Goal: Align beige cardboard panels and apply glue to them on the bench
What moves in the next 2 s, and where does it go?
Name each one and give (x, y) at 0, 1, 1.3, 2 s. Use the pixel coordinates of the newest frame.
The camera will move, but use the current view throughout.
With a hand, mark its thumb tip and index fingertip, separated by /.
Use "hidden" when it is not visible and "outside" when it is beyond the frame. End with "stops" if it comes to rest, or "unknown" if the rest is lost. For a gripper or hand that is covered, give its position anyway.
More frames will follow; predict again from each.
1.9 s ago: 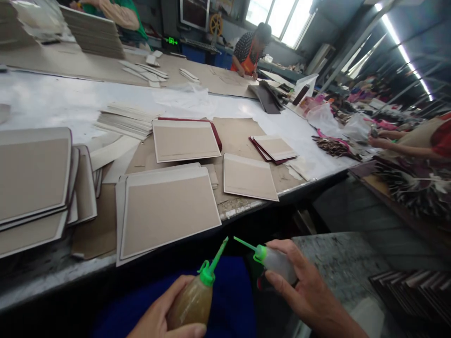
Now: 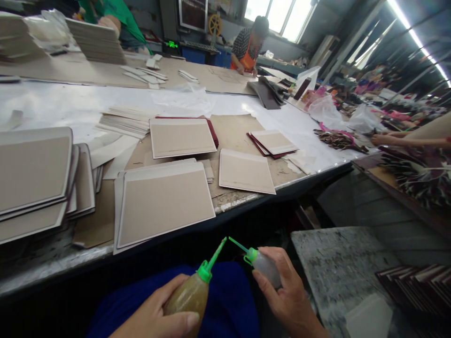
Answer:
amber glue bottle with green nozzle: (188, 298) (197, 295) (196, 296) (197, 299)
left hand: (197, 314)/(203, 294) (208, 313)/(209, 294) (206, 309)/(209, 294) (206, 316)/(211, 298)
right hand: (260, 271)/(260, 253) (266, 268)/(263, 249) (267, 270)/(264, 251) (270, 274)/(265, 255)

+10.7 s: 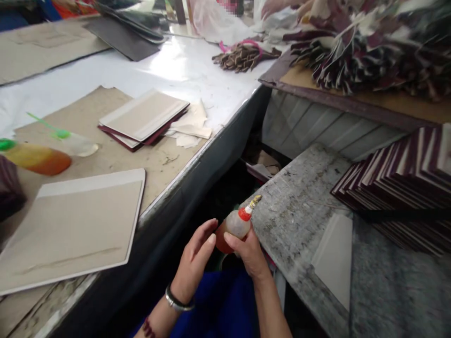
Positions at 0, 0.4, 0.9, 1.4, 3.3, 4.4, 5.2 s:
amber glue bottle with red cap: (232, 231) (234, 314) outside hidden hidden hidden hidden
left hand: (214, 234)/(217, 221) outside/(215, 285) outside outside unknown
right hand: (227, 233)/(233, 217) outside/(226, 271) unknown

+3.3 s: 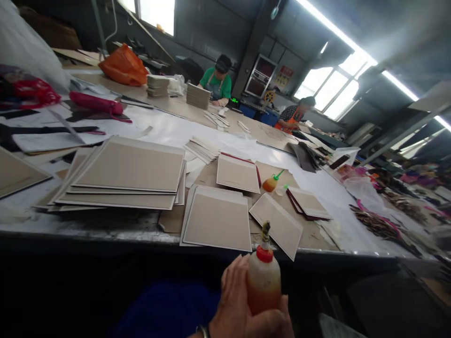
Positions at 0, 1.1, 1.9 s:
amber glue bottle with red cap: (264, 284) (227, 242) (226, 243)
left hand: (275, 323)/(258, 261) (180, 241)/(186, 232) (181, 242)/(186, 234)

